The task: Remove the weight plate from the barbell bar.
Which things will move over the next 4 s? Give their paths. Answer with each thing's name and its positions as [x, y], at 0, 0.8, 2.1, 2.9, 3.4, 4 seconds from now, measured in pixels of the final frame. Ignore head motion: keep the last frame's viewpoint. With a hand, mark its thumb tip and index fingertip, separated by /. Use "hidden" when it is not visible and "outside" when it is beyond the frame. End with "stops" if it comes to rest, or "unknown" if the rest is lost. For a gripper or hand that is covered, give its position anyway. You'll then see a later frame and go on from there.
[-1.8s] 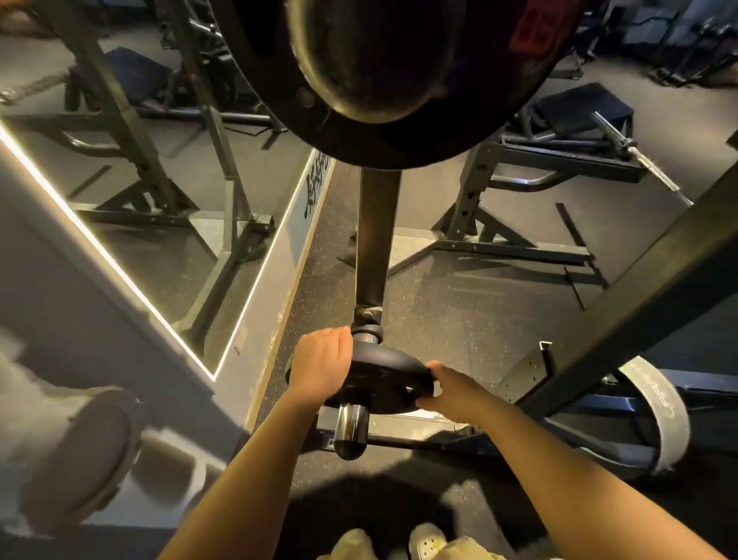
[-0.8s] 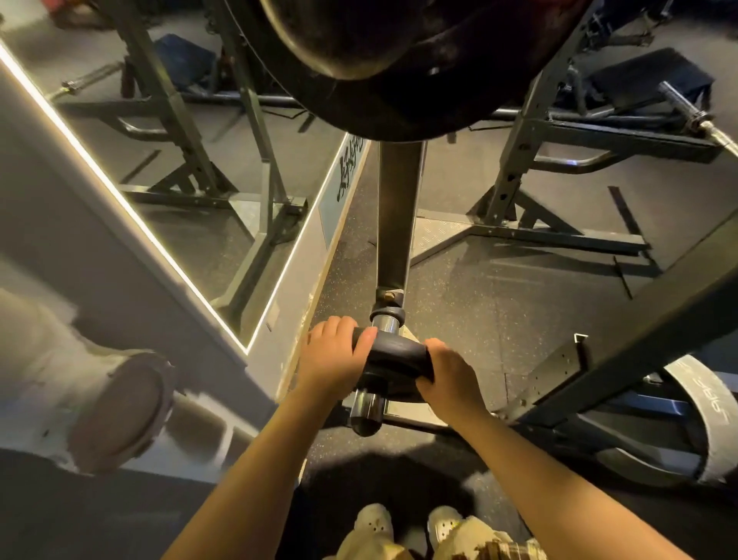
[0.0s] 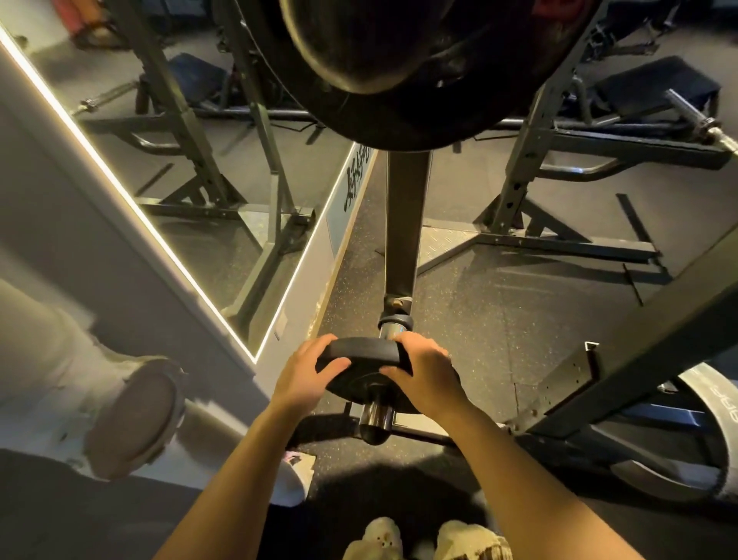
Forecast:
small black weight plate: [384, 374] [384, 379] [376, 394] [378, 403] [371, 407] [370, 409]
left hand: [349, 355]/[347, 345] [350, 315]/[353, 325] [324, 405]/[330, 377] [345, 374]/[341, 375] [331, 392]/[330, 387] [334, 395]/[330, 389]
right hand: [379, 366]/[389, 340] [380, 376]/[386, 348] [368, 384]/[385, 363] [402, 418]/[418, 397] [381, 410]/[391, 388] [395, 421]/[404, 397]

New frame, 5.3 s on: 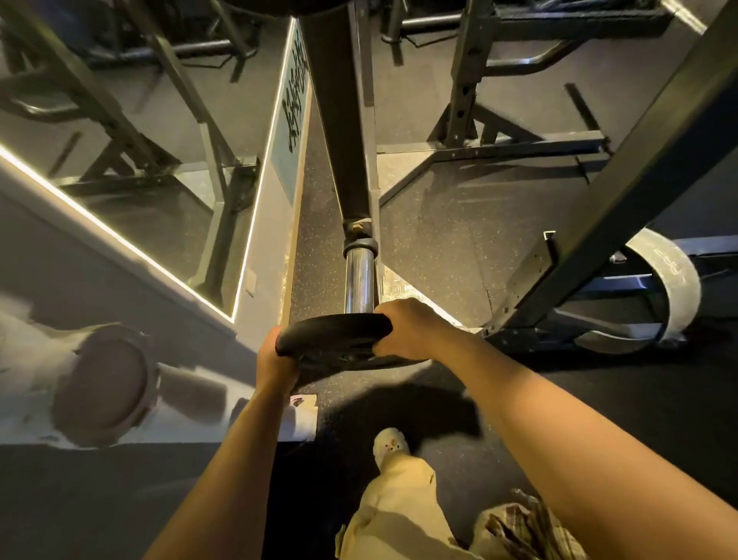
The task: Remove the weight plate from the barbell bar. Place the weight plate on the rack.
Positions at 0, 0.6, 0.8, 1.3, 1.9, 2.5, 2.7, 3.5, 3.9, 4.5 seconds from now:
small black weight plate: [349, 343] [366, 353] [356, 352] [492, 472] outside outside outside outside outside outside
left hand: [298, 333]/[304, 335] [330, 322]/[318, 328] [304, 349]/[306, 343] [421, 475]/[430, 461] outside outside outside outside outside outside
right hand: [371, 347]/[369, 327] [404, 392]/[398, 372] [402, 373]/[396, 355] [540, 478]/[515, 455] outside outside outside outside outside outside

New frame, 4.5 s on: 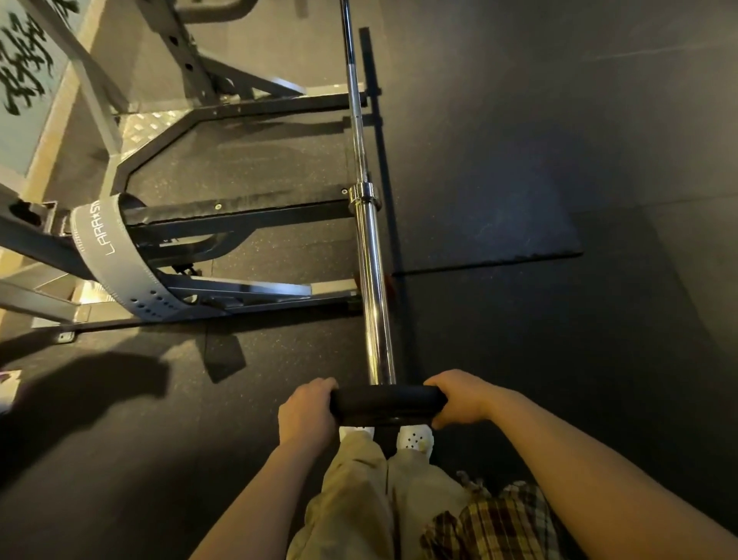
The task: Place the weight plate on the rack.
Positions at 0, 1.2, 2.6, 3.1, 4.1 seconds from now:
left hand: [339, 401]/[344, 391] [343, 415]/[350, 406] [356, 415]/[365, 403] [360, 408]/[367, 396] [340, 381]/[335, 384]
right hand: [432, 422]/[417, 405] [437, 418]/[425, 403] [422, 379]/[438, 378] [427, 374]/[442, 376] [431, 371]/[440, 372]

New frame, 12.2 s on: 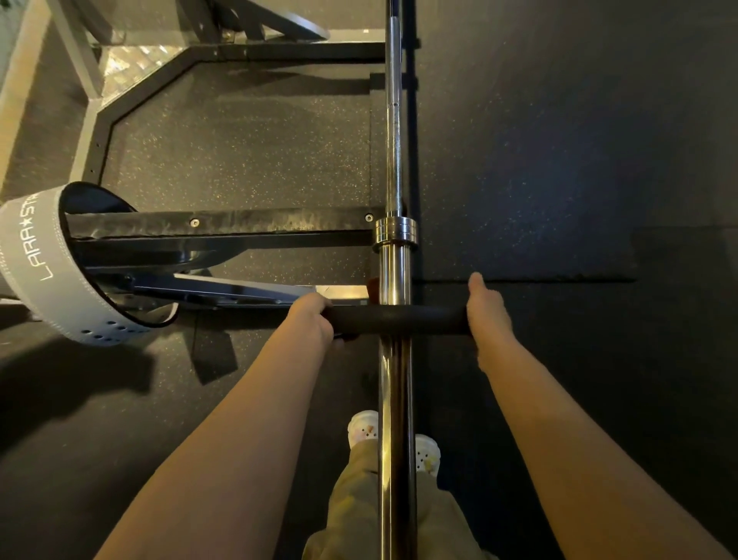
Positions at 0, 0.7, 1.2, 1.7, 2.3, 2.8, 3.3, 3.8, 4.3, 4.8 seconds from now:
small black weight plate: [397, 320] [398, 321] [391, 316] [404, 311] [402, 306] [409, 312] [393, 308] [408, 305] [383, 305] [378, 310]
left hand: [337, 302]/[323, 310] [330, 295]/[334, 305] [322, 300]/[324, 311] [333, 267]/[342, 259] [370, 254]/[375, 255] [397, 284]/[397, 264] [319, 287]/[321, 280] [356, 261]/[367, 249] [315, 285]/[325, 274] [315, 284]/[322, 283]
right hand: [474, 275]/[474, 290] [350, 284]/[370, 292] [437, 276]/[432, 296] [478, 290]/[462, 297] [436, 259]/[429, 272] [489, 278]/[476, 283] [460, 271]/[438, 284] [476, 286]/[458, 285] [438, 257]/[423, 274] [400, 266]/[396, 285]

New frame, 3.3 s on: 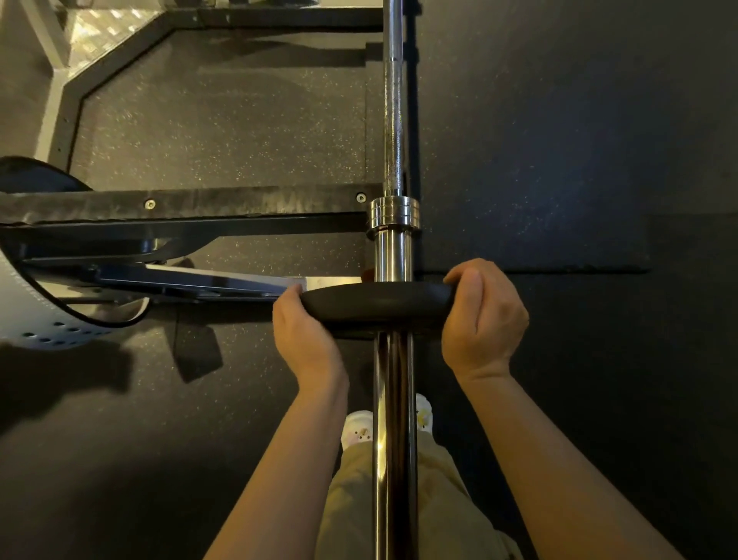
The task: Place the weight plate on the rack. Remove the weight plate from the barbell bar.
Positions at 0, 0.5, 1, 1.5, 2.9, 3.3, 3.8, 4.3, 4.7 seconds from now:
small black weight plate: [390, 309] [408, 306] [378, 306] [371, 312] [387, 236] [394, 235] [395, 242] stops
left hand: [297, 286]/[301, 276] [341, 255]/[357, 240] [292, 284]/[306, 269] [294, 281]/[302, 280] [307, 216]/[322, 217] [311, 199]/[313, 193] [267, 232]/[245, 212] outside unknown
right hand: [476, 267]/[446, 283] [492, 286]/[469, 283] [448, 249]/[428, 271] [398, 262]/[393, 286] [453, 154]/[440, 175] [478, 177]/[460, 198] [496, 223]/[518, 207] outside unknown

